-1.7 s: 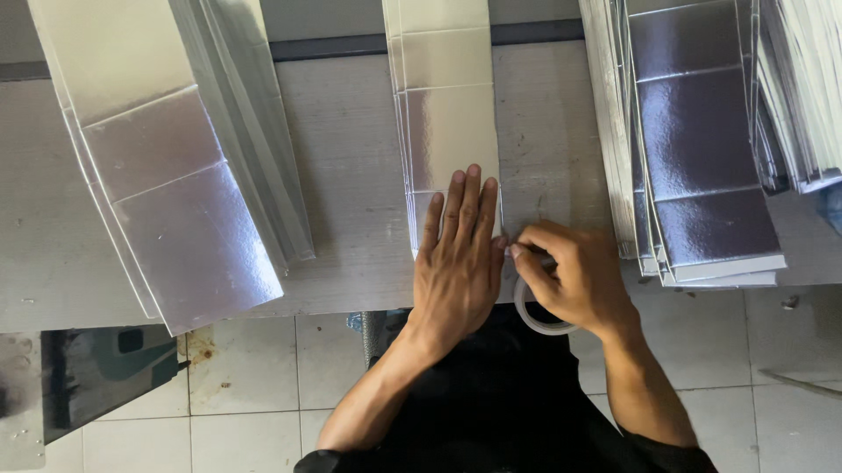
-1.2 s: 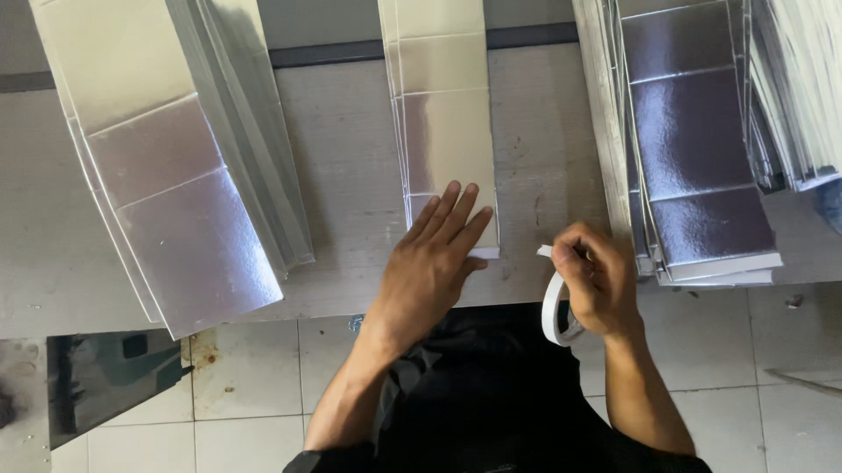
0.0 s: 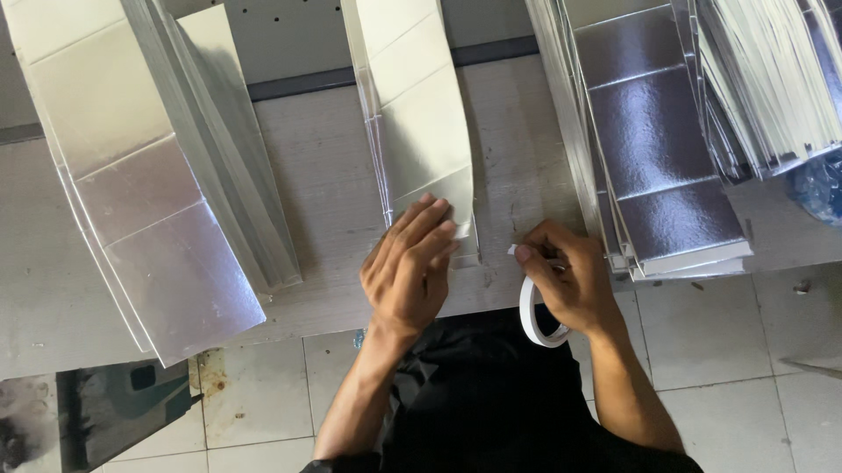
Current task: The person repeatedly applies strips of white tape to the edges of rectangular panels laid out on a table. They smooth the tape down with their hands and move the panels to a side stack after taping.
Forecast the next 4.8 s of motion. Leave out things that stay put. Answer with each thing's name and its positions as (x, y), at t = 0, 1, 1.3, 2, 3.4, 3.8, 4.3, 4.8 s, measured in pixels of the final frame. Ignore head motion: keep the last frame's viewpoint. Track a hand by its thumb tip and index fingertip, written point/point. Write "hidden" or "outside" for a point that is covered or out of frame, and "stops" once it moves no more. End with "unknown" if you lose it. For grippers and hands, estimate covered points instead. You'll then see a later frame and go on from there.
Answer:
white tape roll: (545, 310) (557, 295) (555, 317) (507, 312) (480, 308) (517, 303) stops
creased silver panel: (418, 89) (658, 81) (655, 75) (640, 83) stops
creased silver panel: hidden (436, 120) (436, 120) (418, 117) stops
left hand: (459, 239)/(459, 224) (685, 266)/(723, 248) (690, 268)/(718, 225) (392, 244)/(405, 229) (399, 274)/(403, 253) (399, 275)/(402, 252) (434, 269)/(411, 248) (413, 261)/(416, 229)
right hand: (520, 246)/(522, 261) (530, 243)/(535, 257) (521, 247)/(524, 252) (473, 256)/(466, 274) (434, 269)/(445, 263) (475, 267)/(490, 271) (471, 265)/(489, 268) (481, 259)/(493, 269)

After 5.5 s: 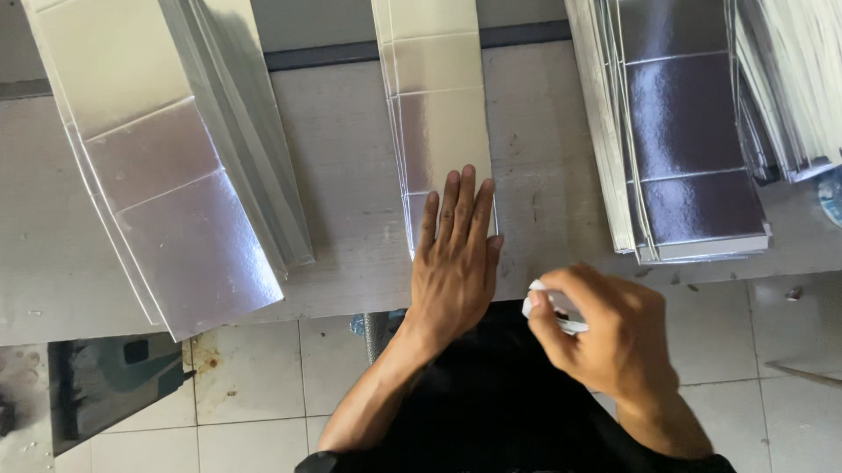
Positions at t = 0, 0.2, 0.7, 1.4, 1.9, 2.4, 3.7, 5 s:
white tape roll: (558, 313) (543, 298) (536, 295) (532, 284) (544, 294) (466, 305) (465, 310) (543, 299)
creased silver panel: (443, 105) (438, 105) (440, 79) (669, 74) (662, 79) stops
left hand: (496, 236)/(488, 183) (485, 269)/(489, 207) (485, 234)/(494, 201) (730, 246)/(732, 251) (465, 231)/(474, 213) (385, 257)/(415, 231) (412, 271)/(418, 234) (413, 270)/(420, 232)
right hand: (537, 291)/(545, 296) (519, 249)/(519, 251) (535, 237)/(531, 226) (511, 248)/(512, 250) (530, 241)/(532, 269) (431, 255)/(441, 274) (417, 263)/(435, 263) (492, 249)/(530, 270)

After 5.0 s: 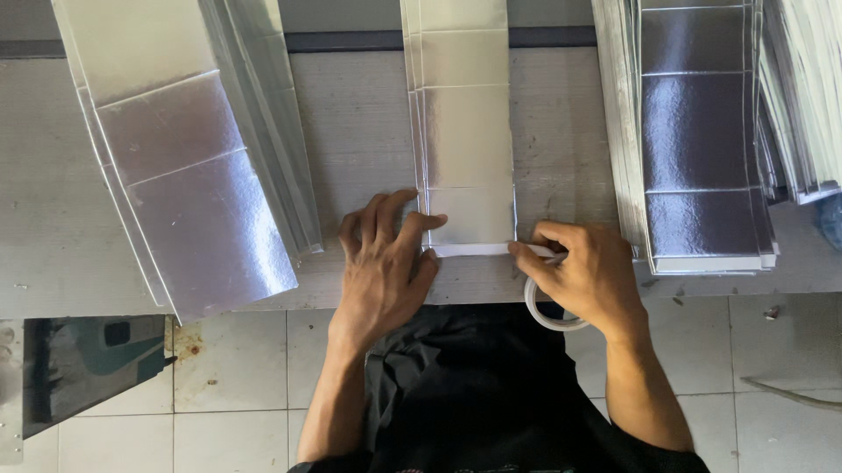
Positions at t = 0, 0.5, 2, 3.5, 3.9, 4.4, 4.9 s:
white tape roll: (558, 298) (558, 300) (551, 316) (565, 275) (551, 303) (479, 300) (480, 302)
creased silver panel: (467, 97) (467, 97) (467, 97) (712, 89) (699, 93) stops
left hand: (428, 261)/(438, 223) (477, 253)/(445, 225) (519, 244)/(520, 189) (763, 303)/(808, 262) (510, 232)/(528, 215) (412, 245)/(435, 235) (422, 250)/(433, 234)
right hand: (510, 245)/(546, 269) (505, 246)/(544, 271) (570, 286)/(559, 290) (570, 230)/(554, 238) (554, 244)/(525, 241) (443, 249)/(451, 253) (441, 247)/(453, 254)

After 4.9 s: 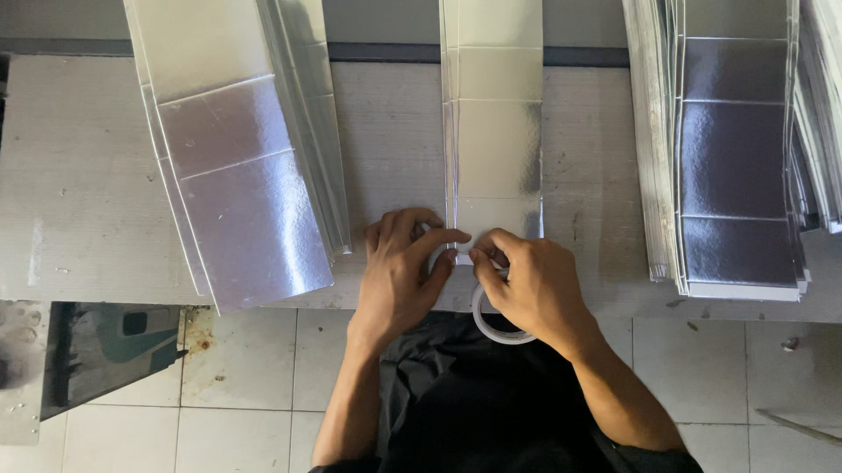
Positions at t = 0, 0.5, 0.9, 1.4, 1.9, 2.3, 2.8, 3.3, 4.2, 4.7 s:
white tape roll: (507, 311) (525, 318) (568, 303) (578, 305) (574, 306) (572, 307) (571, 308) (574, 307) (590, 309) (591, 313)
creased silver panel: (500, 110) (500, 110) (500, 110) (500, 110) (500, 110) (500, 110) (500, 110) (500, 110) (499, 108) (503, 71)
left hand: (452, 256)/(464, 241) (461, 261)/(469, 243) (461, 261)/(471, 245) (462, 261)/(472, 244) (463, 261)/(472, 244) (511, 260)/(479, 242) (463, 249)/(459, 222) (542, 252)/(550, 192) (525, 271)/(532, 234) (532, 227)/(521, 161)
right hand: (471, 254)/(482, 263) (478, 259)/(496, 253) (542, 264)/(542, 255) (541, 259)/(565, 269) (537, 260)/(566, 268) (531, 259)/(558, 266) (538, 259)/(548, 266) (553, 262)/(553, 264) (596, 255)/(577, 239) (597, 258)/(574, 230)

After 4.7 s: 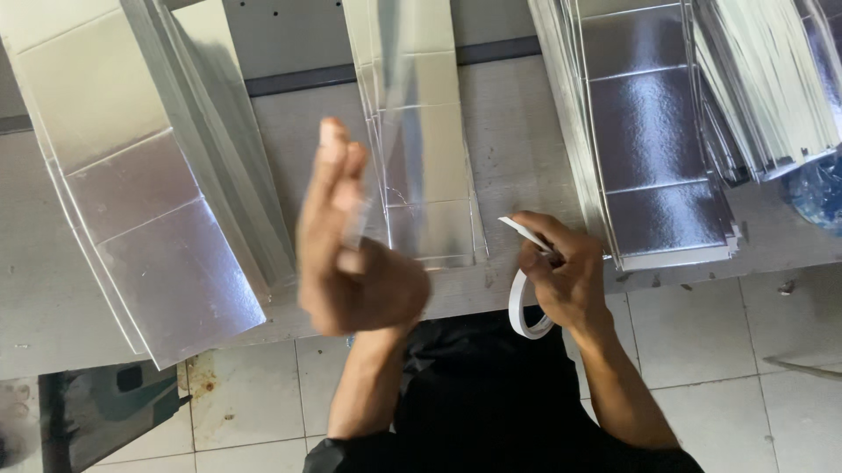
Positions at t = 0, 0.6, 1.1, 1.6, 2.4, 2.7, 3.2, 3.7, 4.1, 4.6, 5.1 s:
white tape roll: (531, 302) (539, 279) (511, 303) (435, 318) (436, 317) (436, 319) (443, 319) (467, 318) (514, 282) (523, 284) (523, 281)
creased silver panel: (385, 85) (649, 85) stops
left hand: (388, 246)/(363, 185) (721, 307)/(773, 246) (386, 256)/(407, 222) (373, 268)/(393, 249) (379, 273)/(395, 251) (390, 273)/(399, 245) (395, 273)/(400, 250) (397, 272)/(400, 258) (397, 272)/(403, 254) (399, 272)/(404, 257) (406, 268)/(406, 257)
right hand: (525, 248)/(508, 223) (543, 218)/(511, 239) (502, 255)/(493, 248) (395, 275)/(400, 281) (399, 266)/(411, 271) (399, 265)/(413, 270) (386, 264)/(420, 267) (405, 261)/(431, 268) (468, 256)/(484, 245) (477, 249)/(494, 250) (473, 246)/(496, 246)

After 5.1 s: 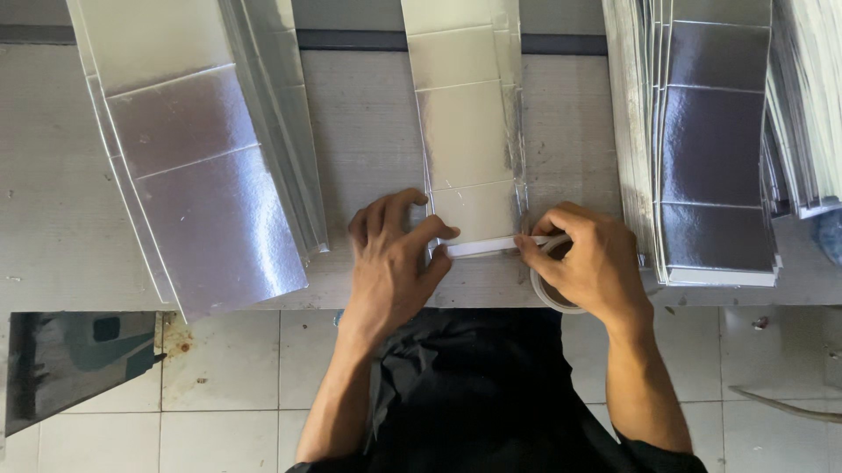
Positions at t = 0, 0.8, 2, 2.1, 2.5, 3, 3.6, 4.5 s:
white tape roll: (563, 281) (561, 290) (568, 295) (569, 297) (574, 304) (568, 297) (569, 307) (505, 308)
creased silver panel: (460, 95) (460, 95) (460, 95) (471, 97) (483, 48) (706, 91) (727, 104) (727, 104)
left hand: (444, 252)/(447, 241) (434, 224)/(450, 203) (507, 263)/(511, 200) (506, 266)/(512, 209) (522, 220)/(530, 168) (741, 295)/(777, 234) (491, 239)/(512, 213) (468, 272)/(455, 257)
right hand: (516, 239)/(538, 243) (528, 242)/(530, 254) (563, 234)/(555, 233) (561, 232)/(558, 224) (549, 242)/(575, 194) (597, 250)/(580, 198) (560, 249)/(548, 261) (483, 271)/(469, 263)

